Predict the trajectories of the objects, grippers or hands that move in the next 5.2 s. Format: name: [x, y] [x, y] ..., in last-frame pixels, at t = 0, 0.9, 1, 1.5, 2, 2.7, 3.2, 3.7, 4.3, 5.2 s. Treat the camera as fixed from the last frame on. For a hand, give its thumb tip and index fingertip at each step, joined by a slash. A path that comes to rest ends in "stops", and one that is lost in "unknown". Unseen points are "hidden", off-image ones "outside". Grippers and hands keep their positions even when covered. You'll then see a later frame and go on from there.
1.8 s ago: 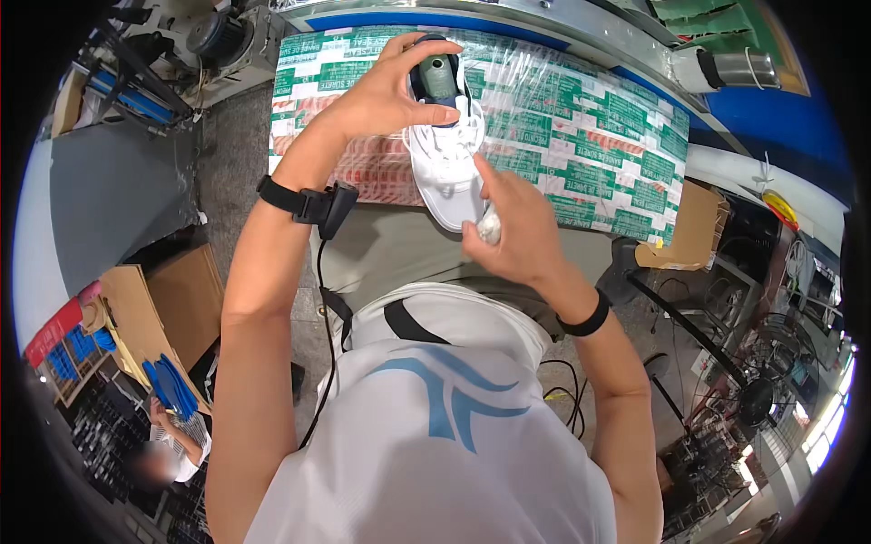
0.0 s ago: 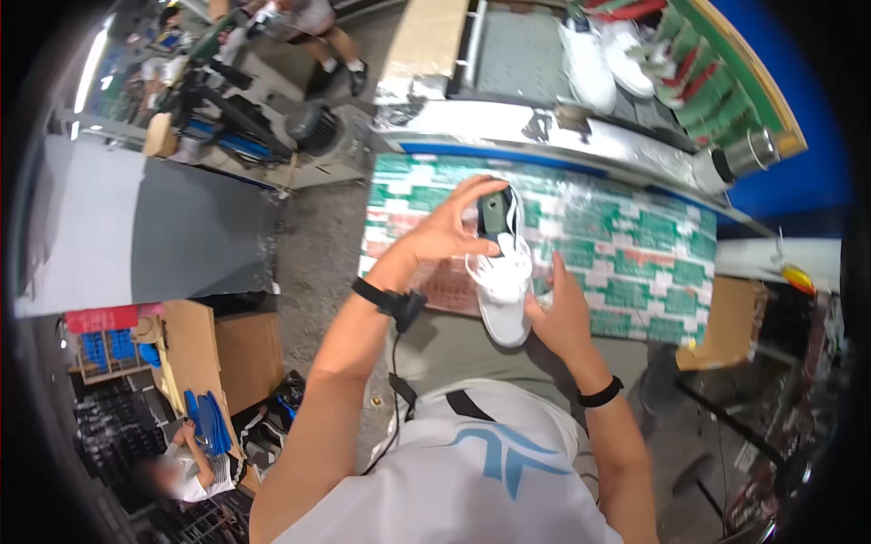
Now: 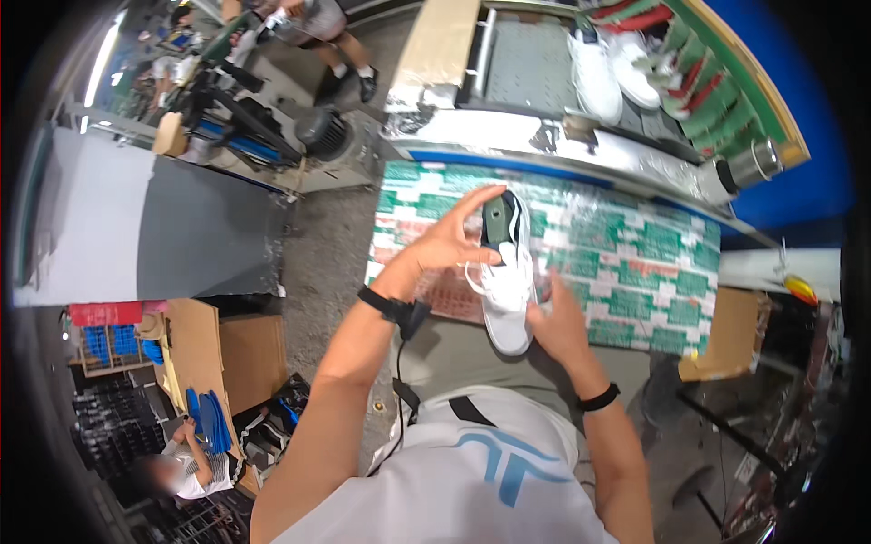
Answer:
white sneaker on green last: [506, 275] [425, 90] [421, 64] [416, 59] [416, 59] [416, 59] hidden hidden hidden hidden
white sneaker on green last: [593, 71] [593, 71] [593, 71] [595, 73] [609, 44] [504, 267] [505, 266] [505, 274] stops
lace hook with white wrapped handle: [544, 307] [574, 282] [571, 282] [568, 284] [568, 279] [585, 273] [492, 321] [497, 358] [469, 403] [501, 372]
left hand: [499, 265]/[504, 188] [450, 91]/[422, 43] [443, 59]/[431, 20] [607, 67]/[576, 67] [596, 20]/[589, 22] [476, 267]/[474, 259] [512, 242]/[520, 186] [503, 245]/[527, 193] stops
right hand: [528, 308]/[554, 265] [565, 275]/[577, 247] [564, 274]/[574, 248] [557, 279]/[568, 255] [561, 273]/[568, 251] [564, 277]/[587, 243] [484, 312]/[502, 255] [473, 365]/[494, 300] [458, 403]/[452, 344] [485, 384]/[477, 334]

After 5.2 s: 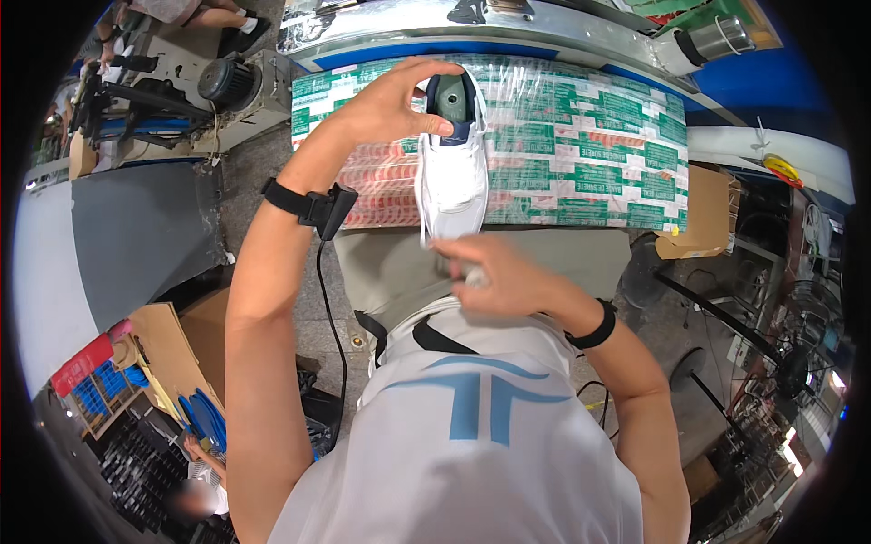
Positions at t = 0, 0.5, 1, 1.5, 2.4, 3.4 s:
lace hook with white wrapped handle: [471, 275] [506, 261] [497, 213] [476, 253] [441, 241] [472, 247]
left hand: [447, 130]/[459, 70] [457, 132]/[461, 72] [463, 134]/[467, 73] stops
right hand: [457, 292]/[434, 237] [492, 260]/[495, 182] [471, 222]/[487, 152] [458, 254]/[470, 173] [427, 244]/[439, 174] [453, 243]/[470, 165]

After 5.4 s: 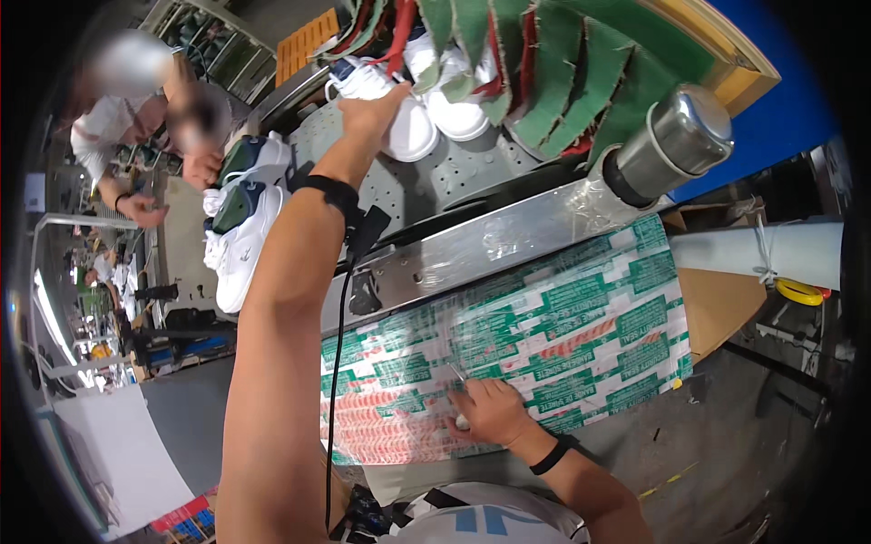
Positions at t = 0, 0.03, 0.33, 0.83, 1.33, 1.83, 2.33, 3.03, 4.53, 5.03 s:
white sneaker on green last: [384, 103] [386, 105] [334, 129] [379, 407] [393, 429] [387, 423] [396, 429] stops
lace hook with white wrapped handle: [463, 420] [463, 421] [463, 420] [472, 395] [430, 478] [403, 468] [434, 462] [448, 474] [422, 485] [439, 493]
left hand: [407, 89]/[353, 104] [405, 89]/[364, 101] [314, 120]/[341, 123] [403, 429]/[357, 398] [373, 419]/[347, 388] [388, 413]/[370, 365] stops
right hand: [454, 415]/[459, 397] [453, 416]/[459, 398] [453, 417]/[462, 401] [462, 398]/[460, 377] [421, 470]/[397, 434] [391, 479]/[381, 436] [419, 471]/[407, 426] [436, 479]/[420, 437] [417, 483]/[394, 449] [426, 497]/[409, 457]

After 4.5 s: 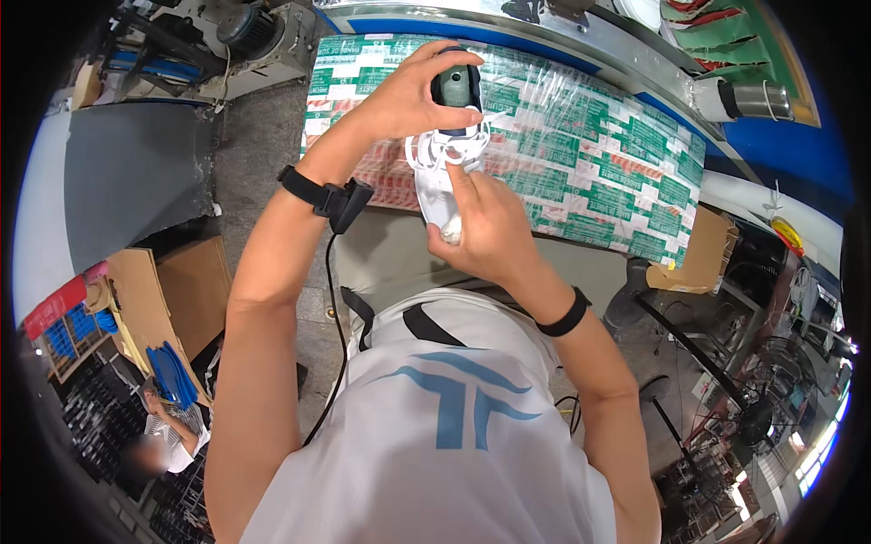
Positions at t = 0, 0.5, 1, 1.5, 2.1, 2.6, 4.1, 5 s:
white sneaker on green last: [448, 147] [447, 150] [448, 151] [431, 142] [366, 63] outside hidden hidden
white sneaker on green last: outside outside outside outside outside outside [450, 151] [460, 136]
lace hook with white wrapped handle: [452, 230] [486, 239] [480, 227] [488, 201] [530, 171] [527, 178] [539, 163] [440, 218]
left hand: [472, 121]/[481, 67] [469, 120]/[476, 63] [469, 122]/[475, 63] [424, 110]/[412, 38] [369, 66]/[332, 25] outside [466, 168]/[429, 124] [457, 130]/[464, 52]
right hand: [437, 231]/[450, 161] [454, 247]/[478, 171] [460, 228]/[486, 158] [458, 212]/[495, 153] [514, 170]/[527, 133] [515, 174]/[526, 143] [522, 158]/[546, 124] [432, 212]/[449, 145]

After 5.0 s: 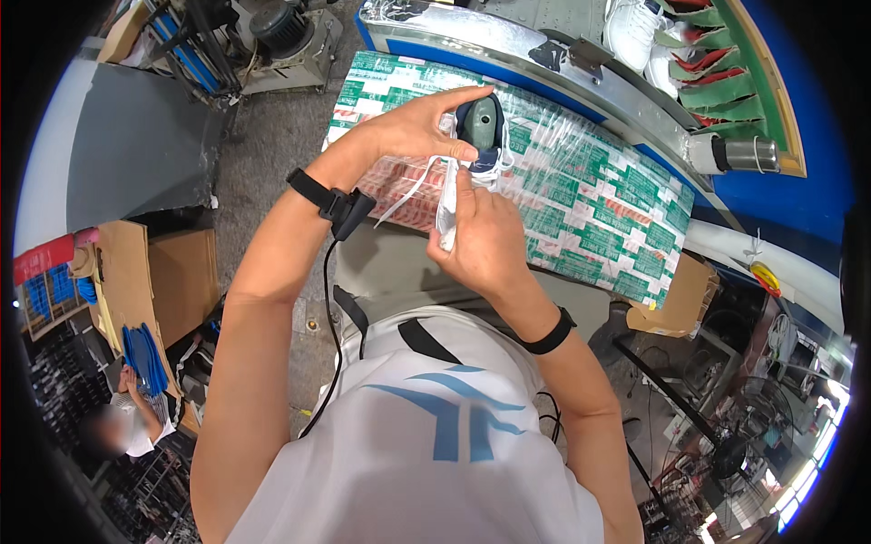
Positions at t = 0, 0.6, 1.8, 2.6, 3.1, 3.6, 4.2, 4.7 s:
white sneaker on green last: [472, 166] [470, 181] [469, 186] [470, 182] [477, 186] [471, 189] [468, 194] [456, 179]
lace hook with white wrapped handle: [448, 238] [498, 240] [487, 291] [459, 262] [458, 262] [467, 272] [479, 273] [489, 271]
left hand: [475, 160]/[491, 89] [479, 167]/[493, 90] [488, 163]/[494, 98] [490, 163]/[498, 100] [492, 169]/[501, 107] [490, 169]/[504, 107] [486, 170]/[503, 109] [456, 159]/[468, 85]
right hand: [441, 232]/[466, 172] [469, 242]/[505, 181] [468, 294]/[493, 222] [435, 265]/[464, 199] [438, 265]/[461, 200] [452, 271]/[472, 204] [462, 271]/[488, 206] [461, 273]/[497, 210]

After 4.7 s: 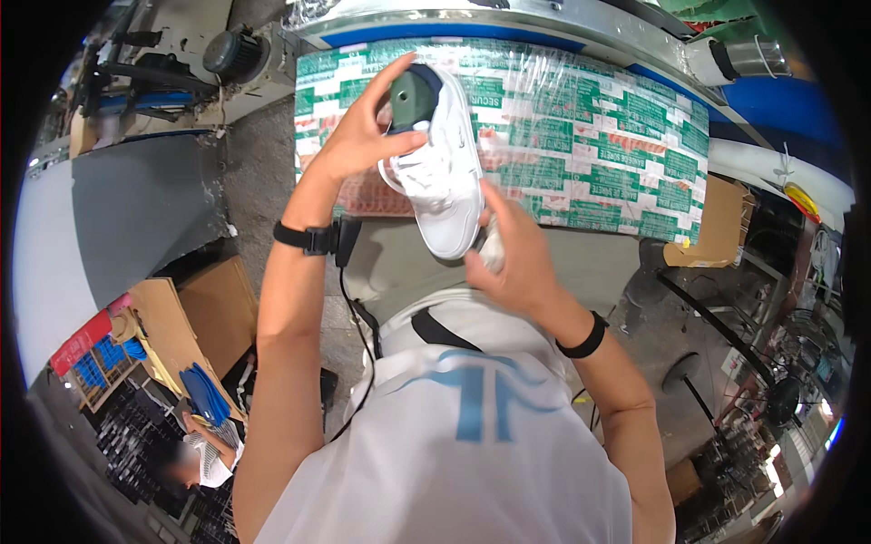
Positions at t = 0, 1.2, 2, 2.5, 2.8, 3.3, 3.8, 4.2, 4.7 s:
white sneaker on green last: [435, 160] outside outside hidden hidden hidden hidden hidden hidden
white sneaker on green last: hidden outside [372, 67] [462, 156] [460, 150] [464, 158] [462, 149] [464, 161] [461, 160]
lace hook with white wrapped handle: [490, 250] [524, 185] [522, 179] [513, 217] [469, 225] [478, 254] [458, 225] [496, 269] [516, 242]
left hand: [426, 142]/[417, 60] outside [376, 76]/[341, 41] [381, 150]/[387, 155] [476, 131]/[468, 62] [469, 125]/[469, 64] [473, 128]/[473, 65] [472, 128]/[477, 62] [473, 132]/[469, 68]
right hand: [462, 258]/[483, 183] [511, 180]/[523, 154] [511, 175]/[521, 152] [489, 219]/[516, 149] [463, 220]/[460, 151] [459, 260]/[464, 182] [448, 228]/[445, 166] [485, 287]/[462, 231] [502, 241]/[505, 162]

